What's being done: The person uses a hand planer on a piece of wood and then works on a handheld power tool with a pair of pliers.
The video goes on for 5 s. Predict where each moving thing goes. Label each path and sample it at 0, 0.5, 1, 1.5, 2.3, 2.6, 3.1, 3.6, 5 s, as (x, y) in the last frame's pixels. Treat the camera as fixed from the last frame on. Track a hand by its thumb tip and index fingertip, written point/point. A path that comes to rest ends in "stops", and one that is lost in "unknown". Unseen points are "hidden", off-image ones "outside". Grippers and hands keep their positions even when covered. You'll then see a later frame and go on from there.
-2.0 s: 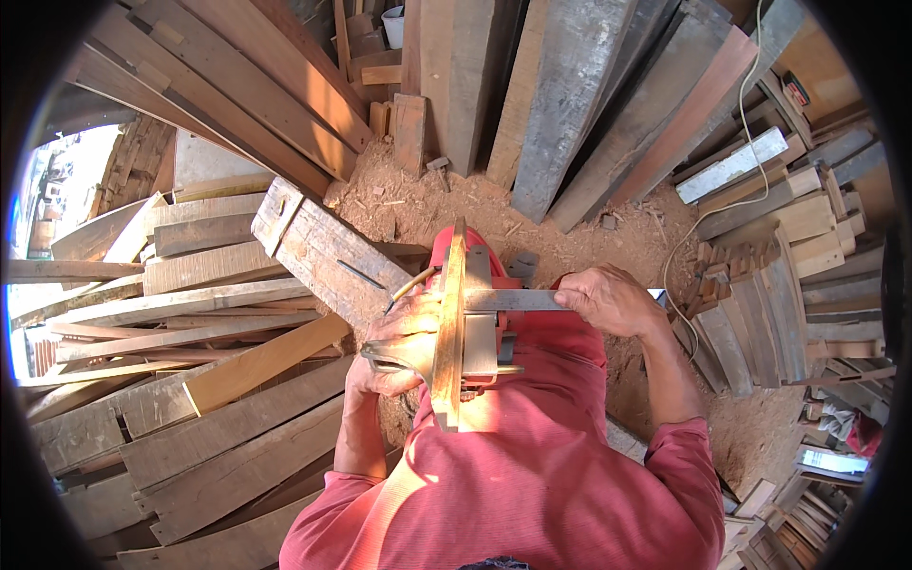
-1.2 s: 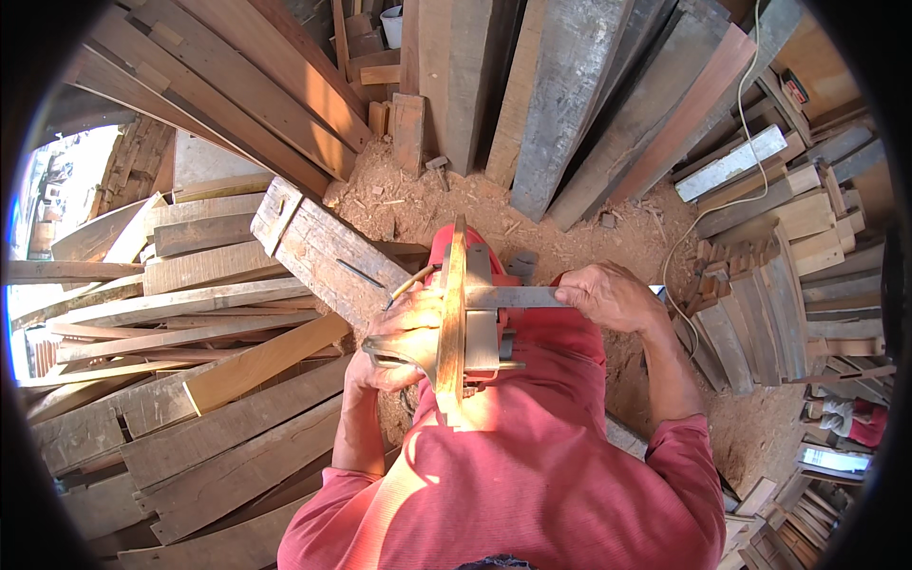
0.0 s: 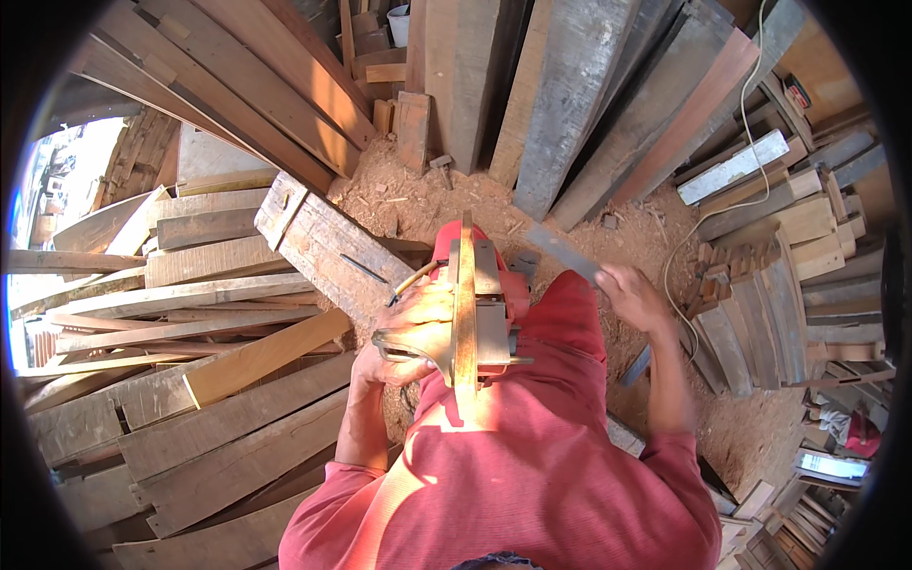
red electric planer with wooden fence: (473, 316) (477, 301) (479, 297) (471, 287) (463, 277) (455, 280) (491, 264) stops
metal try square: (584, 266) (621, 388) (623, 405) (609, 452) stops
left hand: (435, 367)/(445, 319) (439, 337)/(451, 295) (437, 314)/(449, 291) (433, 290)/(443, 269) (448, 270)/(454, 249) (439, 264)/(445, 250) (467, 253)/(474, 240) (470, 247)/(480, 230) (463, 247)/(470, 235)
right hand: (598, 275)/(602, 286) (611, 396)/(604, 403) (601, 419)/(601, 422) (633, 390)/(642, 383) (489, 286)/(491, 282) (480, 286)/(484, 279) (443, 364)/(438, 359) (440, 346)/(442, 337) (566, 374)/(532, 360)

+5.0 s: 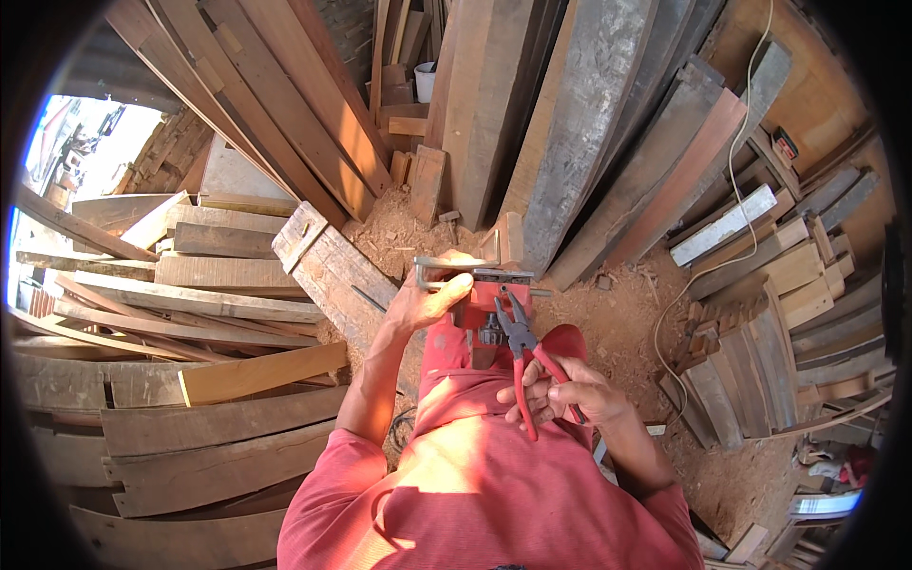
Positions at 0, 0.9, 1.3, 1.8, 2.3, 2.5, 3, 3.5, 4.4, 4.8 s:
red electric planer with wooden fence: (490, 292) (491, 294) (490, 288) (483, 305) (482, 304) (481, 303) (481, 317) (483, 321) (481, 312) (492, 317)
red-handled pliers: (529, 356) (518, 352) (505, 351) (534, 354) (520, 359) (510, 358) (536, 365) (540, 367) (529, 368) (540, 369)
left hand: (471, 278)/(477, 271) (476, 277)/(482, 269) (473, 275)/(479, 267) (461, 292)/(477, 282) (463, 292)/(476, 281) (461, 290)/(474, 278) (462, 305)/(475, 296) (469, 309)/(481, 299) (467, 298)/(481, 289) (479, 306)/(491, 294)
right hand: (556, 392)/(526, 380) (524, 394)/(525, 386) (509, 396)/(497, 381) (574, 370)/(558, 379) (543, 383)/(533, 393) (532, 389)/(521, 396) (583, 387)/(545, 384) (578, 386)/(566, 395) (563, 398)/(539, 402) (579, 393)/(548, 397)

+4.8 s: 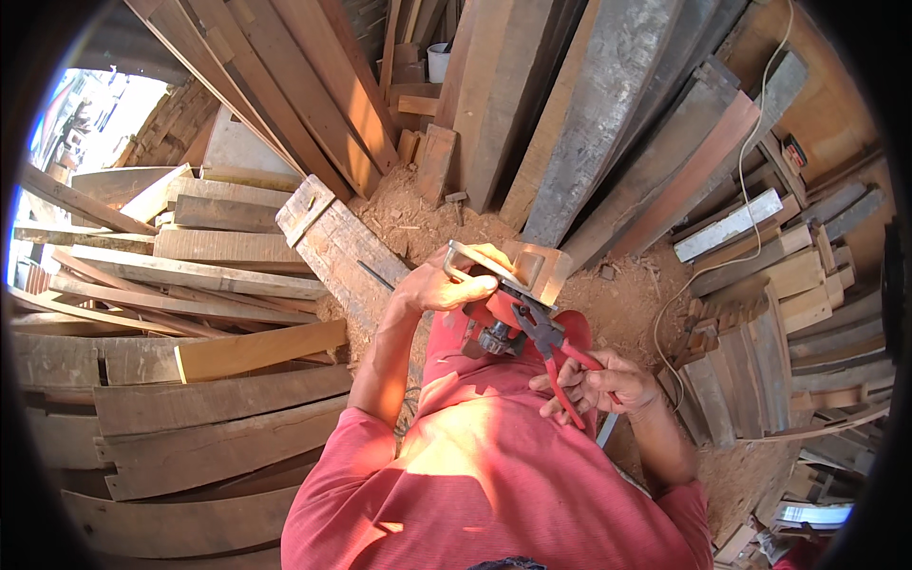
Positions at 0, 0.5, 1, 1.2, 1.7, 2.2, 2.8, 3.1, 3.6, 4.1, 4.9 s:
red electric planer with wooden fence: (507, 296) (506, 294) (504, 294) (503, 295) (504, 292) (504, 290) (527, 306) (544, 326) (562, 339) stops
red-handled pliers: (554, 351) (554, 355) (558, 350) (557, 349) (549, 351) (539, 352) (587, 367) (608, 389) (610, 414) (605, 416) (601, 421)
left hand: (495, 285)/(507, 273) (492, 280)/(506, 269) (491, 280)/(505, 270) (491, 280)/(505, 270) (494, 278)/(506, 267) (495, 274)/(504, 266) (515, 298)/(522, 278) (543, 328)/(544, 301) (569, 354)/(574, 322) (566, 361)/(567, 330) (565, 362)/(568, 332)
right hand: (593, 377)/(561, 380) (592, 383)/(560, 387) (600, 372)/(574, 381) (599, 369)/(575, 378) (583, 378)/(570, 388) (564, 388)/(550, 395) (621, 401)/(598, 402) (635, 419)/(617, 424) (631, 440)/(613, 443) (626, 436)/(616, 451) (625, 443)/(614, 454)

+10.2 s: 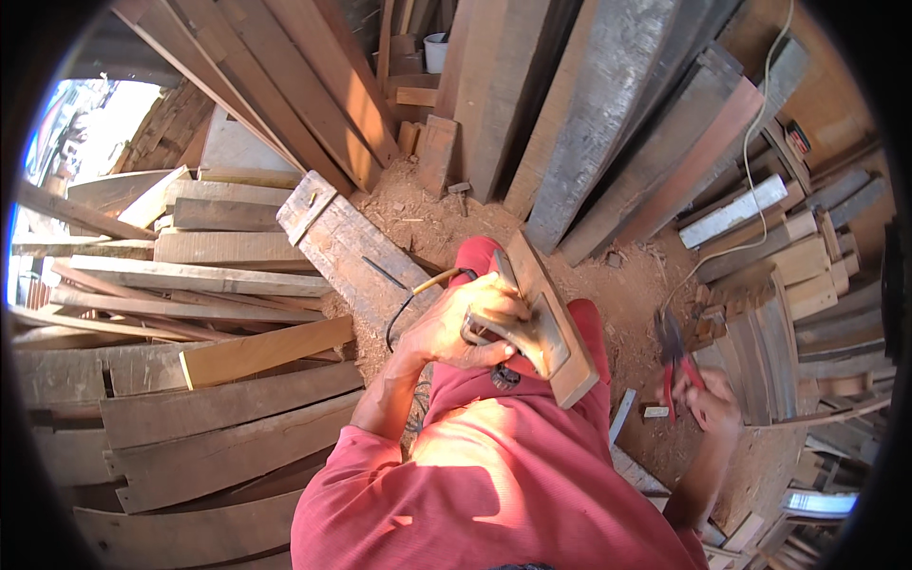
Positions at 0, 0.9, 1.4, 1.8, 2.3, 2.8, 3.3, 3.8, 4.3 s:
red electric planer with wooden fence: (524, 328) (496, 341) (490, 340) (472, 319) (486, 321) (516, 317) (511, 314) (493, 314) (490, 312)
metal try square: (621, 418) (621, 418) (621, 418) (621, 418) (621, 418) (621, 418) (600, 368) (564, 295) (544, 302)
red-handled pliers: (675, 362) (387, 242) (389, 258) stops
left hand: (508, 355)/(523, 317) (478, 379)/(500, 335) (467, 371)/(488, 329) (450, 353)/(471, 316) (449, 341)/(463, 307) (485, 348)/(495, 320) (472, 355)/(488, 323) (449, 351)/(465, 319) (446, 348)/(463, 314)
right hand: (694, 392)/(675, 391) (413, 259)/(420, 250) (416, 259)/(414, 250) (506, 199)/(502, 188) (650, 376)/(655, 377) (618, 419)/(608, 421) (617, 412)/(622, 417) (574, 299)/(578, 306) (551, 307)/(556, 308)

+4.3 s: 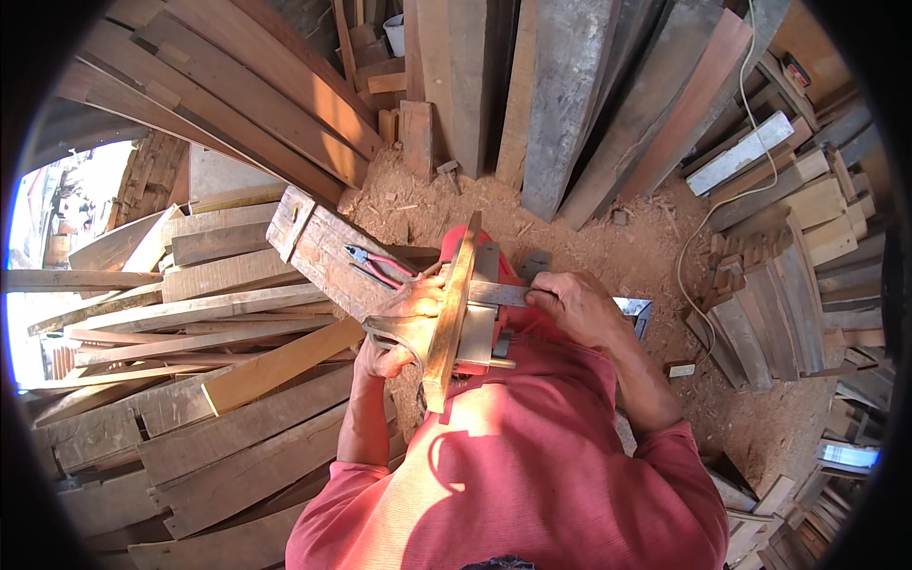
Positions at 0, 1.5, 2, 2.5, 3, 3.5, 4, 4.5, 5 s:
red electric planer with wooden fence: (462, 316) (480, 315) (475, 296) (473, 273) (468, 245) (441, 246) (425, 240) (448, 287) (447, 281)
metal try square: (522, 296) (534, 300) (652, 373) (635, 416) (646, 379) hidden hidden hidden hidden
left hand: (420, 359)/(435, 322) (435, 356)/(456, 317) (432, 311)/(449, 281) (416, 258)/(426, 246) (413, 224)/(420, 215) (372, 230)/(392, 215) (329, 193)/(376, 186) (436, 339)/(430, 315) (436, 330)/(433, 320)
right hand: (530, 300)/(539, 297) (540, 301)/(548, 301) (649, 351)/(647, 359) (639, 400)/(645, 397) (517, 327)/(521, 305) (467, 315)/(463, 286) (425, 232)/(421, 223) (437, 219)/(434, 244) (445, 207)/(443, 224)

